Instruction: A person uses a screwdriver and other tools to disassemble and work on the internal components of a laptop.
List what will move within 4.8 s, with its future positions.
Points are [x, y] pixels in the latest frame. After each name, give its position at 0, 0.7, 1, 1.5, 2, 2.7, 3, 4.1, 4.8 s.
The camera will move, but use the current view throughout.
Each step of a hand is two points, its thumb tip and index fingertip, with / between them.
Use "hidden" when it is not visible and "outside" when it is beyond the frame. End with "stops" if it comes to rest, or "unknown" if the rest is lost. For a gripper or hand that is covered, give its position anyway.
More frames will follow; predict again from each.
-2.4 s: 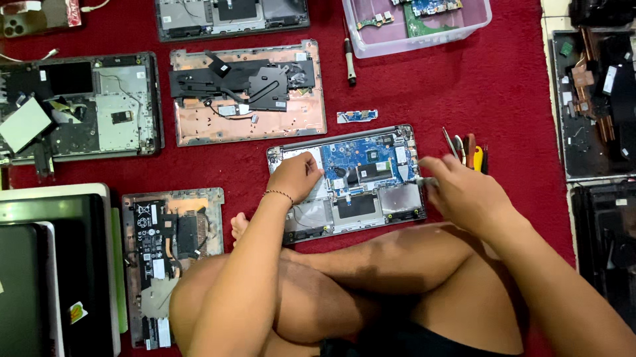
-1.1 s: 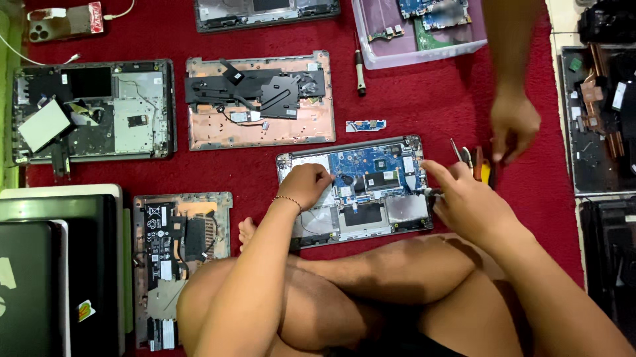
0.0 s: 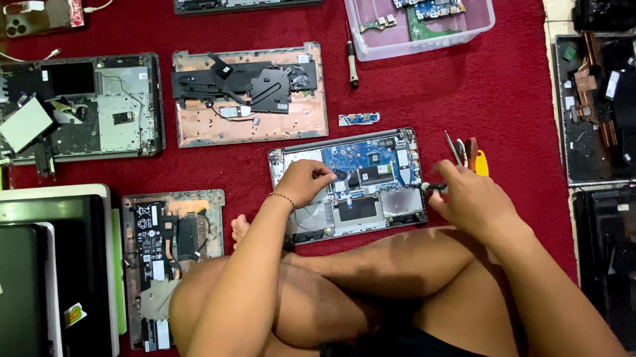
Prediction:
black and silver screwdriver: [433, 186] [430, 178] [422, 179] [422, 175] [420, 172] [412, 172] [425, 168] [403, 137] [352, 180]
small white-labelled circuit card: [405, 176] [405, 176] [405, 176] [405, 176] [405, 176] [405, 176] [405, 176] [405, 176] [320, 187]
left hand: [332, 177]/[333, 177] [350, 169]/[354, 170] [354, 175]/[357, 175] [344, 168]/[347, 165] [160, 210]/[165, 210] [174, 249]/[176, 248] [201, 245]/[198, 241] [313, 202]/[309, 189] [327, 186]/[326, 176]
right hand: [438, 198]/[437, 167] [427, 185]/[439, 178] [419, 184]/[427, 180] [419, 181]/[422, 169] [411, 173]/[417, 169] [408, 175]/[414, 170] [412, 169]/[417, 166] [398, 168]/[413, 161] [338, 194]/[347, 180]

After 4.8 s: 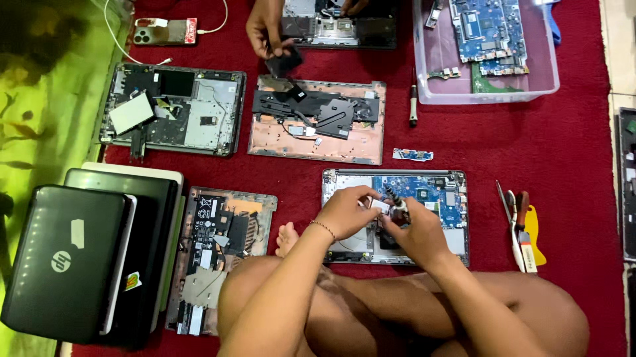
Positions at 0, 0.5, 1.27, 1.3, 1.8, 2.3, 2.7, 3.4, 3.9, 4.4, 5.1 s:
black and silver screwdriver: [399, 208] [403, 203] [413, 195] [413, 195] [432, 186] [478, 189] [494, 192] [501, 217] [493, 186] [496, 185] [454, 176]
small white-labelled circuit card: [380, 206] [363, 207] [199, 248] [201, 248] [212, 244] [222, 240] stops
left hand: [378, 209]/[377, 200] [365, 213]/[361, 202] [204, 247]/[194, 243] [205, 248]/[195, 245] [236, 208]/[232, 203] [333, 200]/[333, 183] [373, 216]/[376, 195] [389, 224]/[390, 200] [389, 211]/[385, 192] [391, 208]/[385, 193] [383, 213]/[377, 193]
right hand: [384, 219]/[395, 208] [381, 217]/[396, 213] [394, 210]/[401, 207] [394, 209]/[401, 207] [424, 204]/[441, 207] [472, 203]/[487, 207] [492, 201]/[493, 189] [504, 222]/[512, 216] [497, 190]/[507, 185] [495, 190]/[503, 184] [450, 179]/[457, 173]

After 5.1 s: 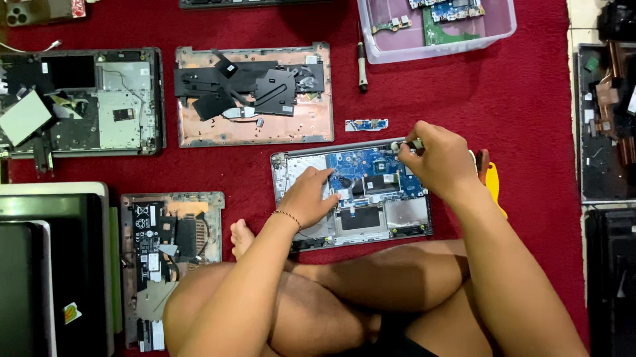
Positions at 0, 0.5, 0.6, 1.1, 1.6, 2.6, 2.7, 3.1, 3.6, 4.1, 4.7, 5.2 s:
black and silver screwdriver: [407, 146] [408, 146] [407, 146] [405, 150] [405, 151] [389, 142] [386, 142] [390, 144] [391, 148] [397, 149] [423, 176] [434, 161]
left hand: [337, 196]/[331, 173] [336, 195]/[330, 172] [336, 195]/[330, 172] [336, 196]/[330, 173] [336, 196]/[330, 174] [332, 195]/[326, 173] [331, 195]/[326, 173] [331, 194]/[326, 173] [329, 194]/[327, 172] [329, 195]/[327, 172] [348, 181]/[356, 171] [302, 164]/[303, 167]
right hand: [404, 150]/[411, 143] [405, 148]/[410, 141] [404, 148]/[410, 141] [399, 152]/[404, 147] [399, 150]/[406, 146] [395, 152]/[390, 140] [387, 148]/[392, 133] [395, 146]/[387, 118] [399, 154]/[389, 126] [401, 163]/[397, 132] [428, 177]/[429, 166] [441, 164]/[446, 160]

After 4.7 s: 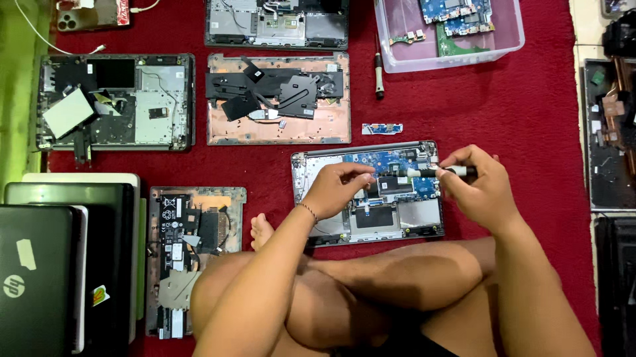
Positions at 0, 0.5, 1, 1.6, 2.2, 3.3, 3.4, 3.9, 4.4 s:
black and silver screwdriver: [437, 173] [447, 161] [449, 148] [465, 157] [470, 146] [468, 149] [468, 150] [461, 150] [453, 152]
left hand: [366, 177]/[373, 168] [325, 158]/[326, 162] [203, 207]/[207, 211] [235, 188]/[237, 194] [343, 183]/[331, 175] [352, 188]/[343, 175] stops
right hand: [442, 174]/[443, 163] [453, 164]/[458, 161] [468, 149]/[467, 148] [467, 152]/[478, 148] [472, 149]/[483, 141] [469, 154]/[477, 148] [469, 155]/[477, 148] [462, 154]/[467, 148] [457, 157]/[454, 149]

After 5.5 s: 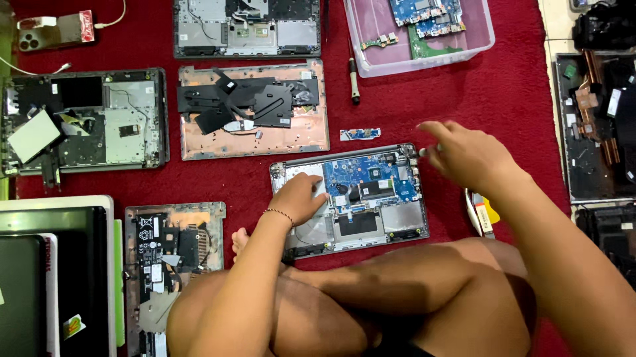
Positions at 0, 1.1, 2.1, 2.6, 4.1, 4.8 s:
black and silver screwdriver: [426, 152] [431, 150] [446, 140] [440, 152] [442, 143] [430, 139]
left hand: [326, 196]/[321, 180] [325, 195]/[325, 186] [326, 196]/[325, 186] [342, 181]/[343, 168] [332, 191]/[333, 192] [331, 194]/[333, 194]
right hand: [435, 148]/[431, 124] [436, 159]/[428, 126] [448, 141]/[457, 135] [439, 150]/[443, 144] [440, 146]/[452, 140] [439, 136]/[442, 128]

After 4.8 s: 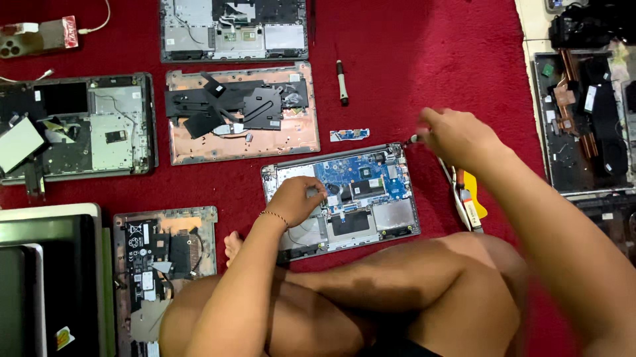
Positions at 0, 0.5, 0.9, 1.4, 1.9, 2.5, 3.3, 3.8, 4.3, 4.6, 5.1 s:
black and silver screwdriver: [417, 138] [418, 138] [421, 136] [423, 137] [438, 144] [410, 173] [395, 158] [404, 168] [395, 158] [394, 158] [385, 175]
left hand: [323, 195]/[324, 195] [323, 194]/[324, 194] [323, 194]/[324, 193] [324, 193]/[324, 195] [330, 176]/[332, 176] [343, 178]/[349, 183] [152, 234]/[152, 230] [191, 247]/[191, 250] [190, 237]/[189, 244] [292, 184]/[295, 183] [310, 203]/[315, 198]
right hand: [425, 135]/[428, 127] [425, 133]/[426, 117] [425, 142]/[422, 116] [427, 138]/[428, 119] [447, 150]/[450, 145] [423, 173]/[431, 170] [409, 160]/[409, 158] [404, 162]/[406, 157] [407, 161]/[411, 160] [400, 164]/[404, 153] [380, 173]/[383, 167]

